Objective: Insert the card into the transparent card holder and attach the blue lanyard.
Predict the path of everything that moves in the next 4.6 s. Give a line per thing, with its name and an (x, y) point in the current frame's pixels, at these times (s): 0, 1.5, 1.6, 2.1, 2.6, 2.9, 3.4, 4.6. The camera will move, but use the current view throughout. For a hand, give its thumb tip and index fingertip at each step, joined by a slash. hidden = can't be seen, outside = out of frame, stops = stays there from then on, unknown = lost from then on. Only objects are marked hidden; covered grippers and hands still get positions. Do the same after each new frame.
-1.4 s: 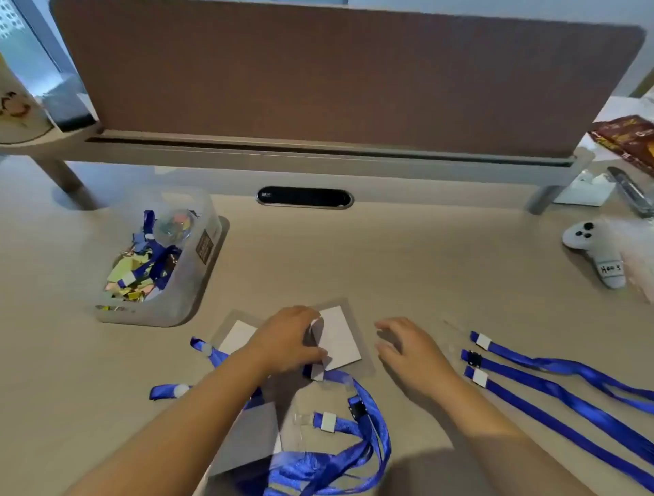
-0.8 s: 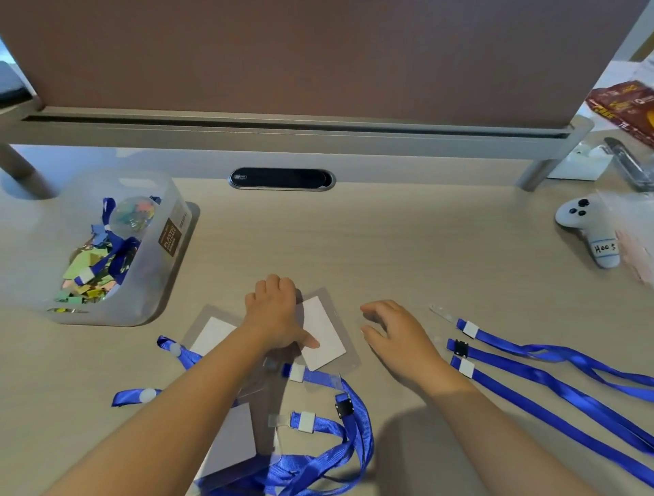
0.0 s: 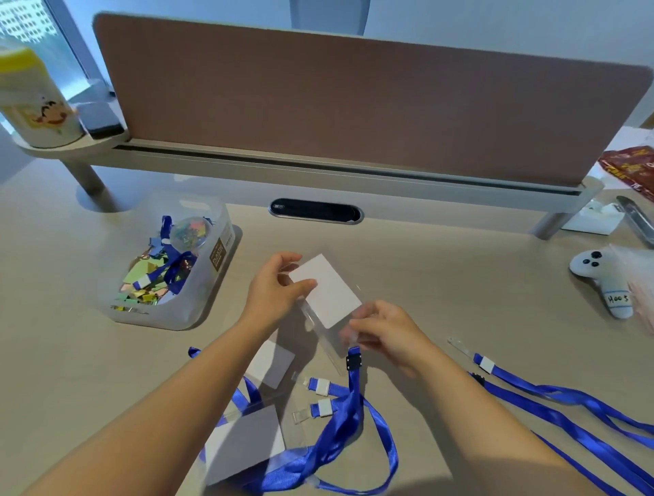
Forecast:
transparent card holder with white card: (327, 294) (311, 292) (310, 294) (312, 299) (311, 285) (299, 258) (297, 219) (304, 203)
blue lanyard with black buckle: (342, 419) (344, 371) (345, 371) (344, 361) (342, 326) (337, 324) (344, 328) (402, 327)
left hand: (315, 276)/(302, 252) (308, 276)/(313, 268) (308, 277)/(312, 263) (325, 271)/(331, 252) (321, 221)/(324, 218) (315, 191)/(313, 184) (287, 81)/(289, 91) (285, 200)/(286, 202)
right hand: (348, 326)/(350, 318) (333, 285)/(333, 291) (332, 288)/(331, 294) (336, 275)/(324, 274) (314, 223)/(311, 231) (302, 185)/(305, 203) (280, 86)/(278, 112) (346, 183)/(338, 203)

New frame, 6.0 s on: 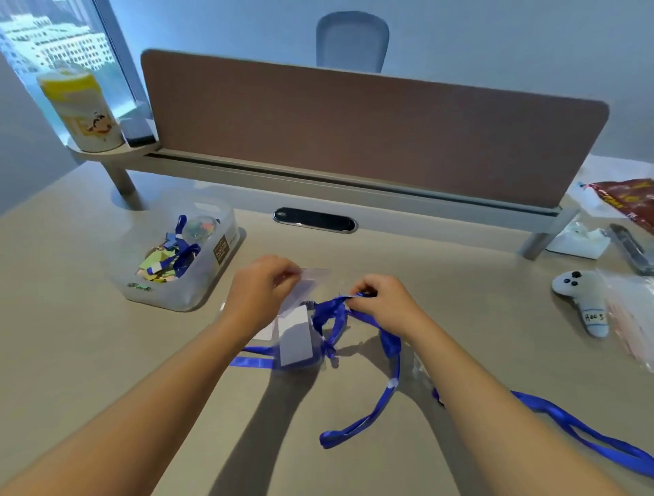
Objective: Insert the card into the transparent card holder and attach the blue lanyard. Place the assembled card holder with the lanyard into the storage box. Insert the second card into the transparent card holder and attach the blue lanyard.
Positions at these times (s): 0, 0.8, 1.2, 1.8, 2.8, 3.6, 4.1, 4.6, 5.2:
transparent card holder with white card: (300, 288) (85, 223) (85, 223) (273, 250) (397, 379) (376, 388) (367, 396) (359, 402) (355, 388)
blue lanyard with black buckle: (342, 310) (161, 237) (169, 255) (179, 252) stops
left hand: (299, 270)/(301, 262) (68, 200)/(76, 197) (69, 200)/(78, 198) (264, 232)/(269, 229) (393, 383)/(398, 370) (374, 364)/(377, 350) (364, 363)/(366, 352) (358, 366)/(366, 344) (353, 375)/(365, 361)
right hand: (345, 299)/(344, 301) (162, 210)/(156, 212) (153, 255)/(155, 236) (319, 254)/(322, 244) (436, 398)/(442, 389) (420, 389)/(418, 370) (386, 384)/(390, 408) (380, 376)/(376, 396) (368, 367)/(366, 388)

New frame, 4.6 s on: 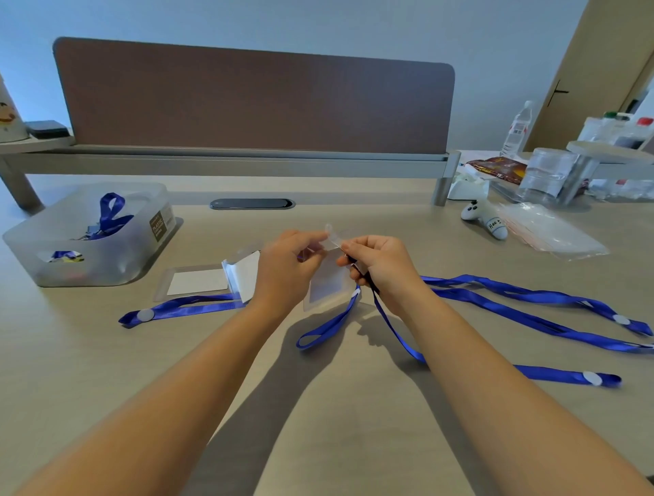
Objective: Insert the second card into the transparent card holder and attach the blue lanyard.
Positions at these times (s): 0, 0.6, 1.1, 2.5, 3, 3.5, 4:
transparent card holder with white card: (327, 276) (320, 262) (324, 273) (300, 220) (271, 222) (248, 165) (288, 153)
blue lanyard with white clip: (519, 370) (416, 361) (413, 359) (383, 337) (383, 343) (443, 336) (413, 244)
left hand: (319, 244)/(322, 224) (316, 251)/(324, 239) (325, 238)/(330, 238) (284, 216)/(281, 221) (281, 236)/(254, 209) (267, 176)/(250, 162) (306, 161)/(289, 153)
right hand: (340, 242)/(340, 252) (327, 232)/(330, 254) (329, 246)/(322, 251) (321, 219)/(310, 222) (313, 240)/(306, 240) (282, 260)/(270, 239) (379, 186)/(378, 177)

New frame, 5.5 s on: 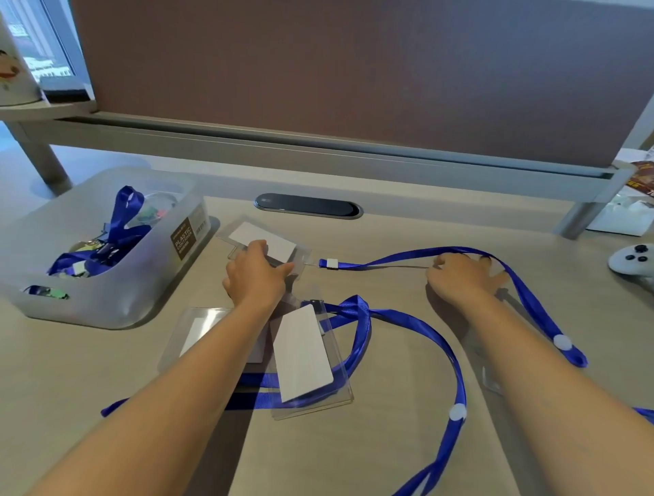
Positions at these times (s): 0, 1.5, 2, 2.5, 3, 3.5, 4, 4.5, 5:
transparent card holder with white card: (264, 241) (261, 259) stops
transparent card holder with white card: (304, 353) (324, 308) (320, 264) (274, 236) (270, 319) (278, 350) (271, 327) (271, 327) (291, 359)
blue lanyard with black buckle: (261, 391) (261, 391) (261, 391) (280, 414) (336, 472) (342, 468) (335, 462) (338, 473) (330, 489)
blue lanyard with white clip: (470, 252) (470, 273) stops
left hand: (287, 258)/(265, 244) (298, 355)/(292, 260) (268, 299)/(284, 282) (248, 278)/(268, 270) (238, 308)/(180, 262) (269, 323)/(279, 285) (247, 290)/(240, 258) (288, 324)/(278, 272) (277, 324)/(267, 303)
right hand: (439, 271)/(435, 269) (367, 281)/(356, 273) (390, 269)/(369, 272) (314, 357)/(308, 355) (313, 322)/(298, 334) (307, 305)/(291, 320) (296, 293)/(297, 293) (290, 299)/(287, 302) (283, 304)/(273, 300)

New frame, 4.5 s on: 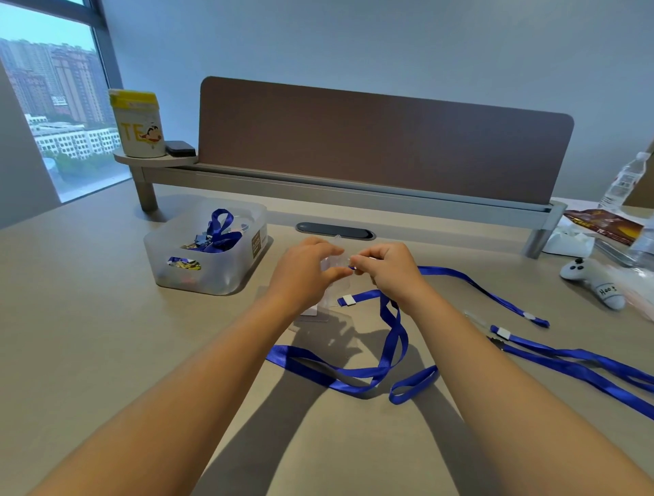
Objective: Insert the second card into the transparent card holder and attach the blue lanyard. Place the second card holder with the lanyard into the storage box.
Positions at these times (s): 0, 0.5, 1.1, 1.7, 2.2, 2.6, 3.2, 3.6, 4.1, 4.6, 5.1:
transparent card holder with white card: (333, 278) (347, 292) (356, 308) (358, 248) (339, 200) (333, 201) (325, 256) (318, 274) (316, 265) (253, 167) (162, 158)
blue lanyard with black buckle: (373, 372) (370, 374) (365, 396) (382, 365) (357, 292) (339, 287) (331, 322) (331, 327) (334, 319) (284, 180) (211, 211)
left hand: (351, 261)/(342, 241) (349, 256)/(341, 251) (359, 247)/(358, 249) (351, 237)/(351, 225) (331, 203)/(333, 197) (318, 199)/(324, 193) (317, 258)/(323, 252) (306, 270)/(312, 263) (304, 260)/(307, 251) (243, 169)/(245, 168) (146, 160)/(153, 154)
right hand: (350, 253)/(345, 261) (350, 250)/(340, 254) (364, 250)/(354, 255) (383, 238)/(378, 249) (356, 201)/(355, 213) (362, 204)/(353, 204) (359, 315)/(350, 298) (357, 323)/(356, 312) (363, 317)/(358, 316) (302, 187)/(300, 177) (225, 203)/(224, 193)

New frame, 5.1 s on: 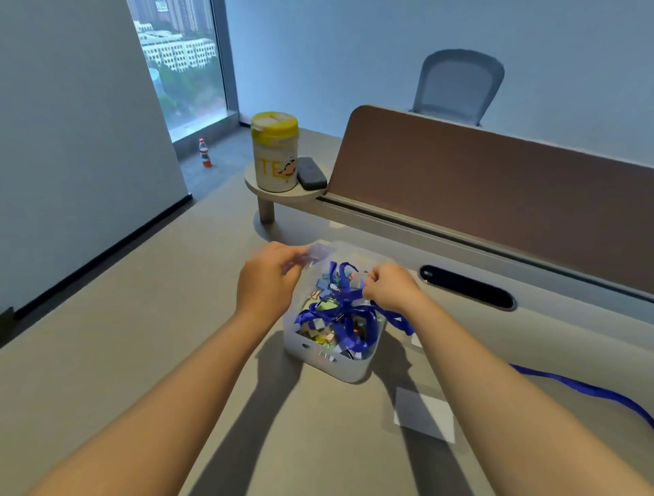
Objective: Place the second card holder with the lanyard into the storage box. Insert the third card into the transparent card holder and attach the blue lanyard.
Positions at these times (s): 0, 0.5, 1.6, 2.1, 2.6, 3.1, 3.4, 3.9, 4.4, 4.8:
transparent card holder with white card: (317, 252) (320, 266) outside outside outside outside outside outside outside outside
blue lanyard with black buckle: (356, 305) (339, 312) (347, 319) stops
left hand: (301, 257)/(306, 243) (310, 267)/(313, 257) outside outside outside outside outside outside outside outside
right hand: (369, 291)/(375, 292) (343, 307)/(345, 300) outside outside outside outside outside outside outside outside

